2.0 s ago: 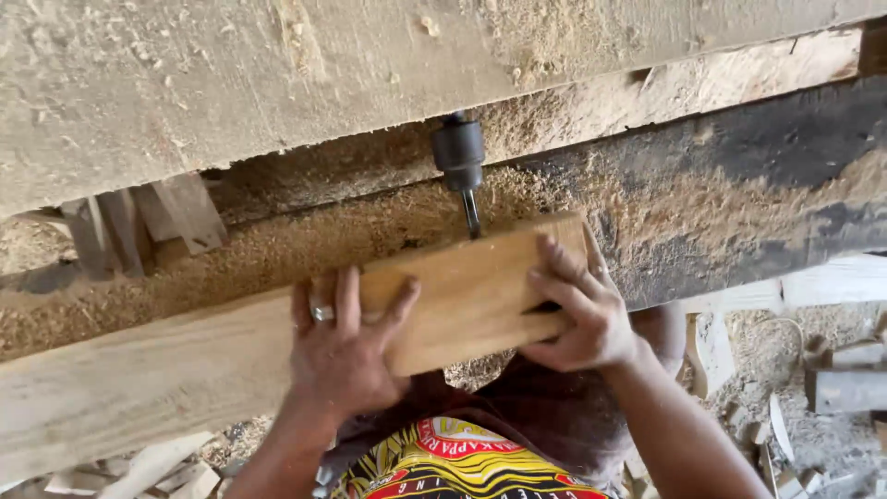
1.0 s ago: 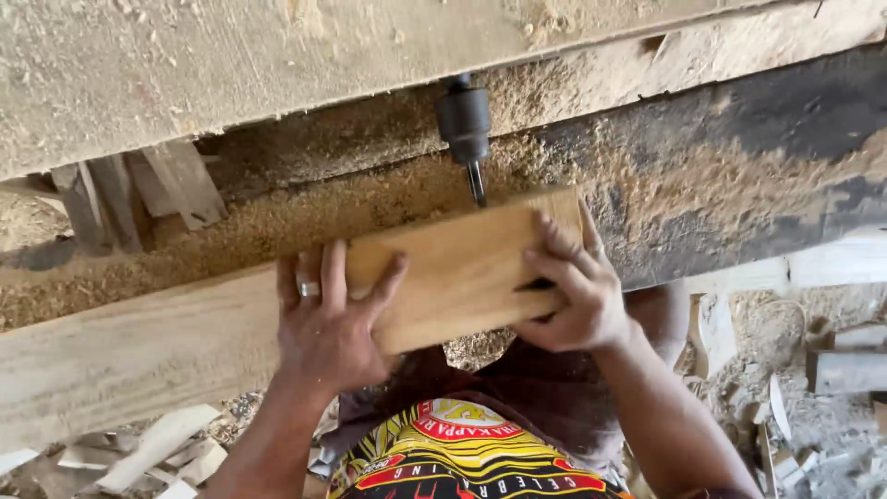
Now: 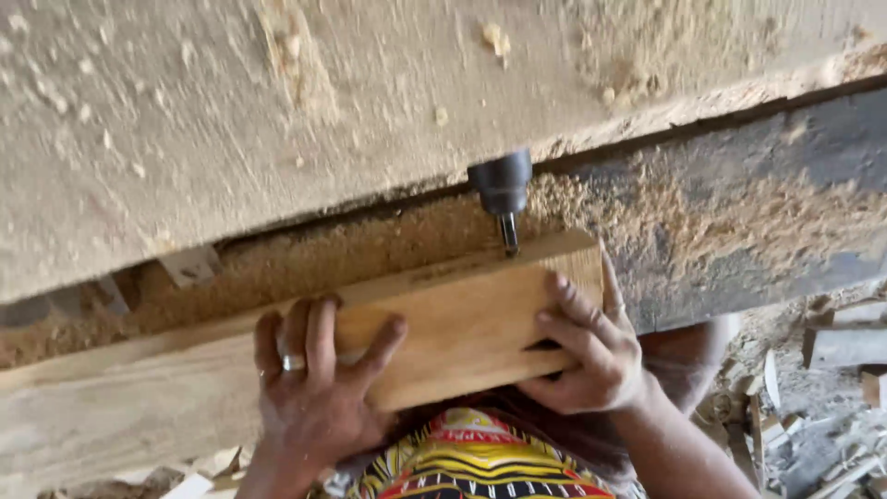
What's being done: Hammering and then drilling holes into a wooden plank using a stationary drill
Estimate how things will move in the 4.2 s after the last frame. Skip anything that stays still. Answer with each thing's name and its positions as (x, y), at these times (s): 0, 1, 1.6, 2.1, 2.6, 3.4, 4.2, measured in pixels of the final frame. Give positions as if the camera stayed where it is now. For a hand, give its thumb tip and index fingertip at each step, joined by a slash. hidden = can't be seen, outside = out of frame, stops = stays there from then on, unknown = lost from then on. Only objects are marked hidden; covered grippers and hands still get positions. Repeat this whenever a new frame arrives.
long wooden plank: (371, 349) (362, 346) (362, 334) (365, 355) (366, 360) (378, 356) (378, 375)
left hand: (409, 380)/(398, 315) (389, 352)/(399, 304) (415, 360)/(399, 299) (397, 379)/(411, 322) (404, 382)/(403, 319) (388, 352)/(412, 315) (361, 426)/(352, 371)
right hand: (522, 359)/(545, 326) (522, 362)/(542, 315) (536, 340)/(547, 314) (537, 358)/(559, 339) (537, 339)/(544, 256) (545, 345)/(542, 301) (565, 369)/(576, 309)

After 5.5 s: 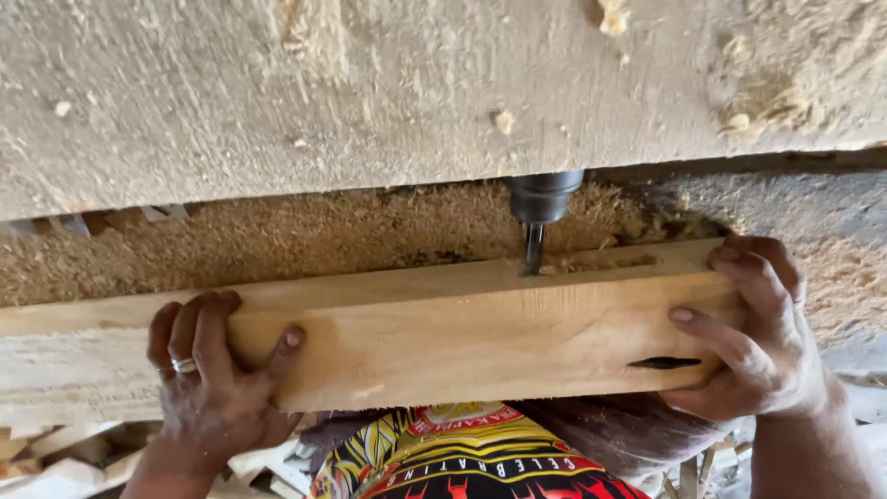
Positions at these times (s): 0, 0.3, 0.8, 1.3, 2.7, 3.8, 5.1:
long wooden plank: (402, 347) (409, 354) (422, 346) (419, 346) (365, 345) (421, 343) (409, 343)
left hand: (309, 369)/(298, 311) (308, 367)/(301, 318) (313, 371)/(310, 310) (306, 359)/(300, 314) (235, 369)/(241, 311) (313, 359)/(310, 309) (277, 344)/(279, 303)
right hand: (650, 370)/(679, 313) (656, 364)/(677, 305) (688, 314)/(738, 264) (687, 325)/(766, 247) (571, 357)/(684, 248) (662, 332)/(775, 237) (637, 366)/(748, 274)

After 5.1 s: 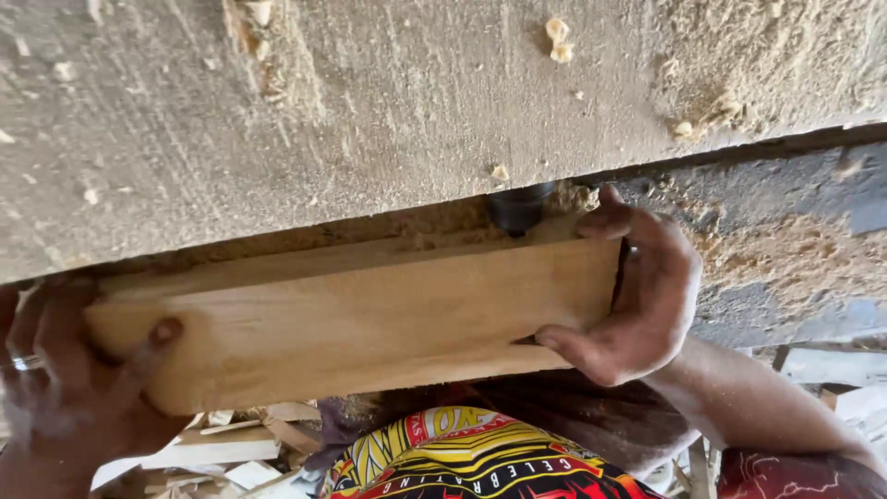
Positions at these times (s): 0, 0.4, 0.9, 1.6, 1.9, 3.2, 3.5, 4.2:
long wooden plank: (312, 333) (273, 349) (303, 352) (339, 329) (337, 323) (337, 290) (330, 287) (324, 280)
left hand: (193, 353)/(179, 309) (168, 358)/(162, 311) (218, 376)/(217, 319) (278, 371)/(256, 295) (270, 355)/(253, 286) (253, 337)/(241, 279) (262, 328)/(237, 271) (246, 331)/(219, 278)
right hand: (552, 326)/(636, 215) (573, 278)/(637, 216) (639, 267)/(675, 241) (651, 253)/(689, 228) (659, 235)/(704, 214) (688, 304)/(685, 226) (682, 306)/(670, 243) (695, 306)/(679, 250)

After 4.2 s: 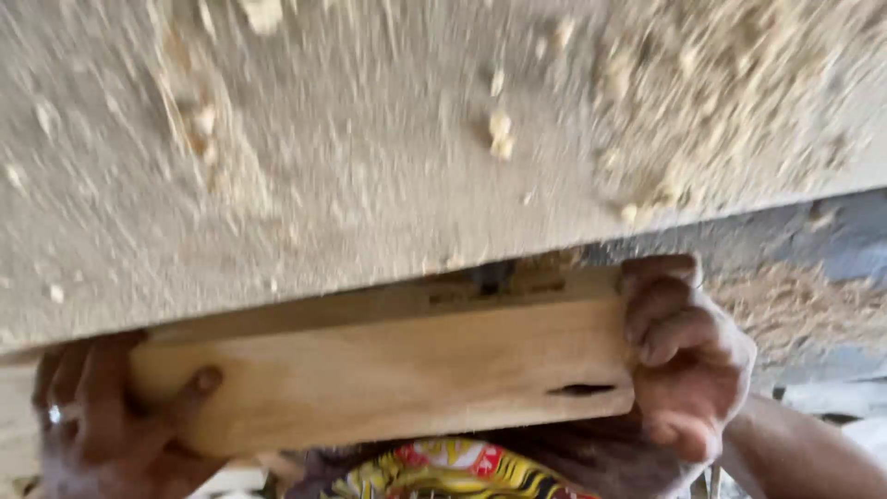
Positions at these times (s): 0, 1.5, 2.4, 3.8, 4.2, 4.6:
long wooden plank: (316, 377) (319, 389) (300, 421) (281, 417) (276, 413) (284, 411)
left hand: (236, 410)/(214, 364) (205, 413)/(197, 366) (193, 420)/(182, 371) (220, 445)/(230, 375) (221, 440)/(226, 374) (224, 444)/(224, 370)
right hand: (660, 426)/(646, 364) (652, 430)/(665, 358) (596, 456)/(629, 395) (508, 418)/(525, 375) (527, 411)/(512, 369) (538, 411)/(522, 357)

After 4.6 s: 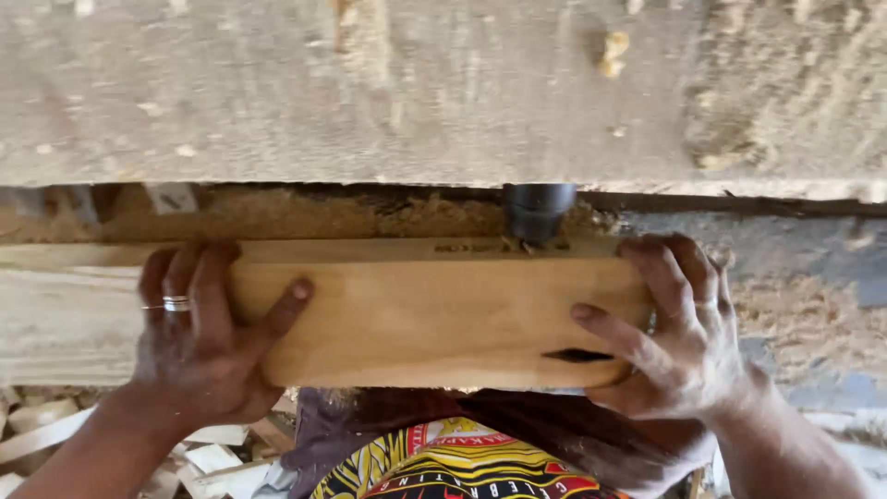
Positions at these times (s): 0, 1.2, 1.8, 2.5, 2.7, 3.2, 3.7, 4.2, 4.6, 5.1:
long wooden plank: (349, 319) (384, 326) (397, 332) (402, 332) (398, 334) (404, 327) (397, 320) (391, 314) (380, 311) (365, 311)
left hand: (283, 345)/(302, 270) (319, 350)/(346, 279) (331, 364)/(361, 288) (337, 369)/(366, 287) (340, 360)/(365, 284) (347, 379)/(371, 280) (339, 363)/(367, 282) (341, 362)/(352, 274) (337, 362)/(339, 274) (333, 344)/(335, 265)
right hand: (581, 364)/(581, 305) (609, 379)/(613, 307) (627, 393)/(627, 323) (638, 378)/(647, 327) (651, 370)/(655, 319) (645, 356)/(663, 289) (633, 371)/(645, 292) (623, 367)/(636, 301) (624, 358)/(629, 299) (606, 363)/(625, 291)

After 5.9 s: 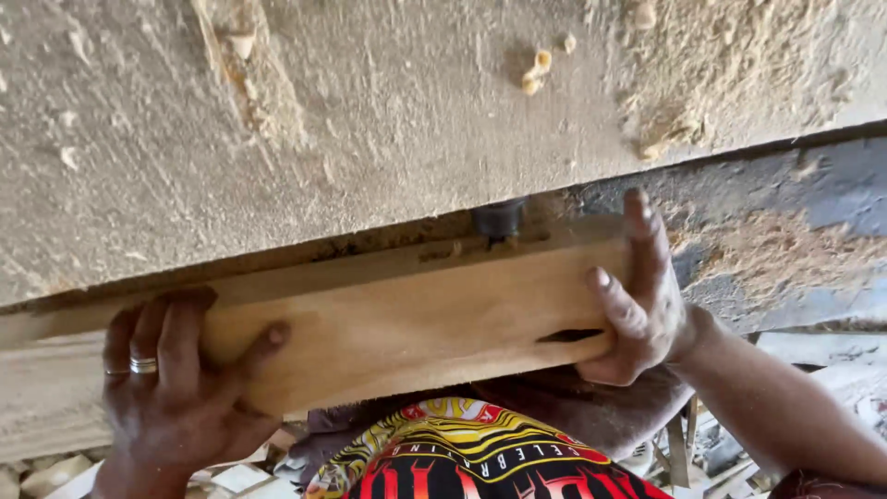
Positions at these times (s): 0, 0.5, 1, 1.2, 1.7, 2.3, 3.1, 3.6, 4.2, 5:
long wooden plank: (322, 340) (322, 334) (320, 326) (320, 330) (317, 331) (316, 333) (306, 347) (295, 354) (297, 352) (302, 354)
left hand: (286, 369)/(280, 306) (269, 361)/(279, 300) (288, 358)/(277, 298) (279, 360)/(282, 297) (281, 365)/(276, 302) (289, 379)/(277, 304) (267, 372)/(261, 310) (265, 378)/(251, 316) (252, 376)/(251, 313) (259, 384)/(270, 320)
right hand: (558, 345)/(583, 276) (547, 342)/(523, 298) (553, 389)/(540, 349) (542, 382)/(547, 351) (550, 387)/(546, 358) (529, 373)/(542, 366) (531, 392)/(538, 369) (546, 379)/(544, 360) (527, 337)/(561, 277) (537, 345)/(548, 312)

